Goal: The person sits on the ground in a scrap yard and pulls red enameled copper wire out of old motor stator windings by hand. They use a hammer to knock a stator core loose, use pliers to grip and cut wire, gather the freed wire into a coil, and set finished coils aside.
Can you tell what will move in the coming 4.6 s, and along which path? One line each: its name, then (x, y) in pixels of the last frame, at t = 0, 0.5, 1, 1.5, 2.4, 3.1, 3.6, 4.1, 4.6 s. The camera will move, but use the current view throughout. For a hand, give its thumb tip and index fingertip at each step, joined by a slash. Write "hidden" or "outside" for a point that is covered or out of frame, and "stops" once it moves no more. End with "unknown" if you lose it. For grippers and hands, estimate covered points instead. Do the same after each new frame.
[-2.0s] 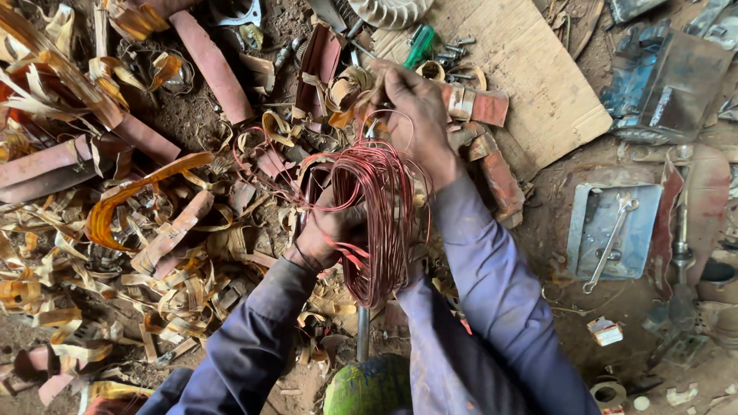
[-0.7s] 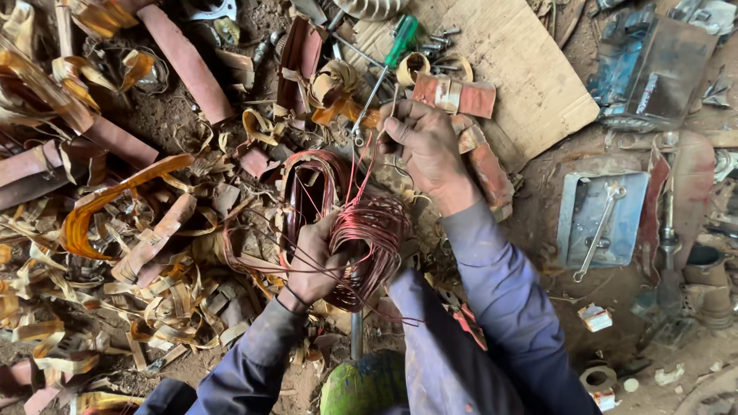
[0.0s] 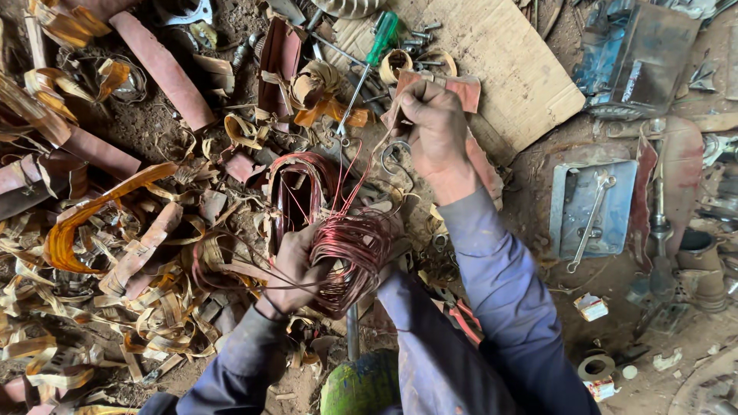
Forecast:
loose bundle of red copper wire: (349, 254) (251, 244) (255, 245) (186, 243) (229, 296) (236, 300) (265, 304) (317, 289) (324, 289)
red-handled pliers: (459, 314) (459, 314) (459, 314) (465, 311) (468, 249) (468, 238) (482, 233) (503, 201) (434, 246)
left hand: (318, 265)/(341, 229) (230, 247)/(242, 222) (241, 245)/(252, 234) (240, 321)/(255, 317) (232, 339)/(248, 323) (235, 333)/(251, 318) (235, 295)/(257, 282) (289, 283)/(311, 261) (283, 287)/(310, 248)
right hand: (401, 92)/(400, 102) (418, 219)/(420, 217) (423, 310)/(426, 299) (456, 339)/(466, 324) (484, 278)/(481, 273) (491, 265)/(482, 252) (486, 238)/(498, 233) (518, 198)/(528, 205) (441, 296)/(448, 287)

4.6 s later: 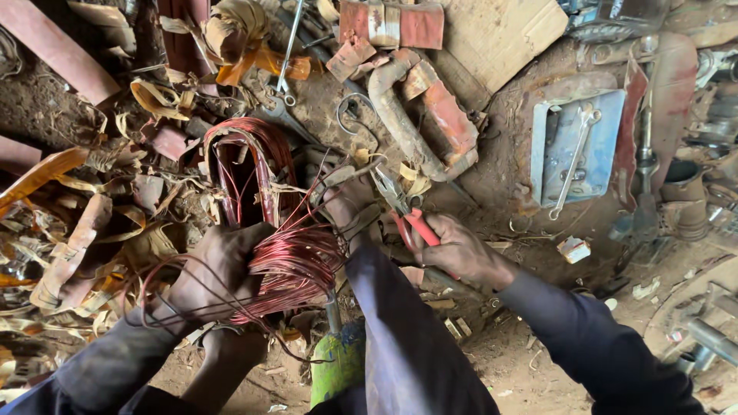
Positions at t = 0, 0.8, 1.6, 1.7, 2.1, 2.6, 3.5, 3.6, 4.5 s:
loose bundle of red copper wire: (293, 267) (302, 265) (307, 263) (307, 263) (264, 228) (279, 208) (145, 191) (108, 187) outside
red-handled pliers: (404, 210) (375, 199) (368, 185) (372, 166) (392, 189) (387, 212) stops
left hand: (247, 271)/(272, 227) (264, 273)/(278, 226) (273, 259)/(288, 214) (271, 263)/(285, 224) (252, 227)/(257, 197) (249, 215)/(254, 203) (141, 179)/(142, 176) (99, 169)/(99, 171) outside
right hand: (419, 258)/(426, 248) (400, 247)/(398, 230) (373, 218)/(370, 212) (391, 197)/(390, 194) (407, 209)/(412, 185) (332, 87)/(338, 71) (325, 128)/(327, 108) (299, 157)/(313, 124) (216, 209)/(203, 143)

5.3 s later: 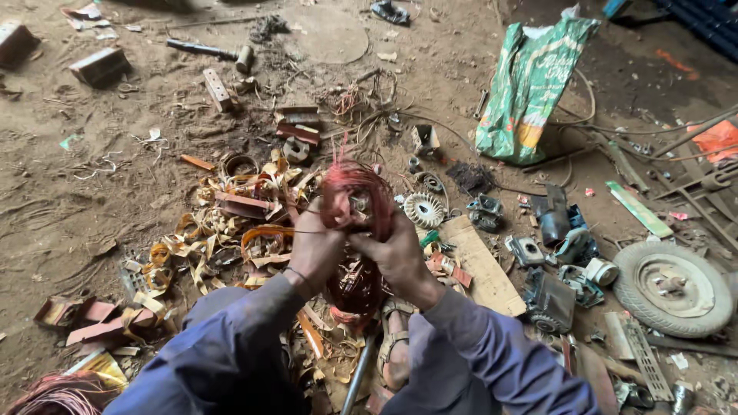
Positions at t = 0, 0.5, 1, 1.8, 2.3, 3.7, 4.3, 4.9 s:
loose bundle of red copper wire: (357, 231) (377, 243) (408, 201) outside outside outside outside hidden
left hand: (347, 213)/(346, 208) (333, 269)/(318, 233) (410, 263)/(365, 189) (30, 365)/outside outside outside (103, 378)/(100, 372) (281, 280)/(274, 281)
right hand: (350, 236)/(350, 208) (381, 225)/(382, 227) (410, 210)/(412, 197) (459, 243)/(431, 221) (459, 257)/(436, 236) (490, 318)/(464, 286) (465, 318)/(458, 282) (407, 299)/(407, 291)

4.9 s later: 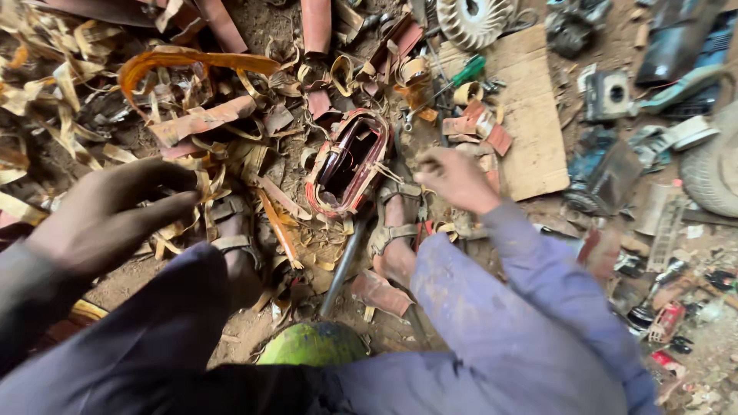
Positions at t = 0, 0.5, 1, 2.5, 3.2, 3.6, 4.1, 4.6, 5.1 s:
tight oval red copper winding: (348, 164) (351, 169) (357, 166) (353, 164) (351, 165) (352, 162) (352, 160) (345, 167) (337, 174)
left hand: (198, 198)/(192, 186) (325, 149)/(334, 145) (331, 185)/(333, 170) (363, 208)/(349, 197) (365, 219)/(364, 215) (359, 202)/(348, 201) (374, 171)/(360, 170) (358, 193)/(344, 188) (350, 213)/(336, 211)
right hand: (418, 178)/(419, 163) (379, 184)/(380, 168) (382, 183)/(382, 167) (385, 188)/(392, 187) (366, 176)/(376, 188) (401, 160)/(399, 174) (361, 154)/(389, 138) (367, 162)/(386, 141) (366, 164)/(380, 139)

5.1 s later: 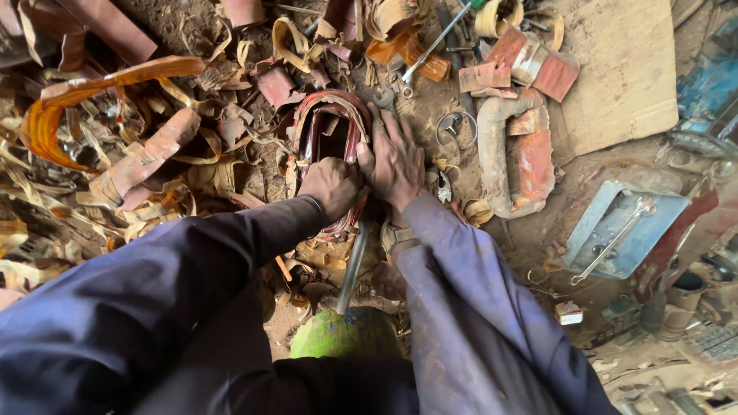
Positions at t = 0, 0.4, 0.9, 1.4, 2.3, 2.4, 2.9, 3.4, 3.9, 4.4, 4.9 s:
tight oval red copper winding: (330, 159) (358, 152) (264, 169) (247, 177) (256, 186) (255, 187) (275, 179) (284, 176) (272, 164) (267, 177) (278, 170)
metal-handled hammer: (355, 259) (355, 259) (355, 259) (355, 259) (355, 259) (355, 259) (355, 259) (355, 259) (355, 259) (358, 227) (351, 237)
left hand: (361, 190)/(346, 190) (322, 208)/(332, 202) (249, 195)/(201, 131) (188, 191)/(157, 146) (223, 198)/(217, 141) (228, 193)/(221, 138) (253, 175)/(251, 119) (249, 161)/(243, 110) (231, 134)/(203, 120) (219, 153)/(209, 134) (218, 147)/(206, 128)
right hand: (360, 143)/(375, 101) (369, 185)/(361, 155) (275, 224)/(270, 216) (337, 228)/(327, 207) (274, 200)/(262, 122) (272, 193)/(251, 121) (295, 173)/(271, 123) (281, 144)/(258, 101) (400, 274)/(415, 277) (350, 223)/(380, 206) (353, 263)/(362, 245)

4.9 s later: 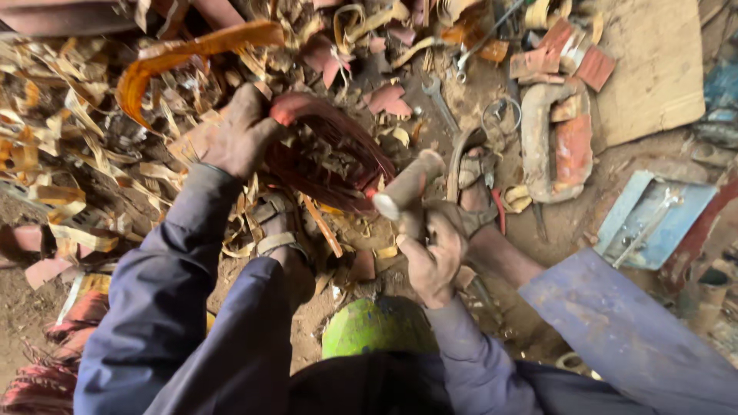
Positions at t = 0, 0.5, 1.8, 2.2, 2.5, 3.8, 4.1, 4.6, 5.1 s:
tight oval red copper winding: (330, 152) (344, 155) (344, 153) (342, 155) (346, 151) (349, 167) (365, 160) (400, 152) (394, 161)
metal-handled hammer: (411, 207) (459, 278) (448, 158) (437, 177) (398, 188) (510, 104) (483, 88) (487, 8) (487, 8)
left hand: (280, 124)/(267, 109) (298, 118)/(282, 108) (309, 110)/(288, 104) (304, 107)/(281, 105) (310, 107)/(282, 108) (316, 112)/(306, 110) (345, 134)/(329, 119) (385, 187)/(373, 124) (369, 191)/(349, 133)
right hand: (406, 238)/(416, 220) (470, 300)/(480, 277) (472, 210)/(468, 214) (437, 195)/(438, 198) (386, 187)/(396, 192) (522, 52)/(513, 74) outside (422, 149)/(443, 129) (415, 164)/(414, 137)

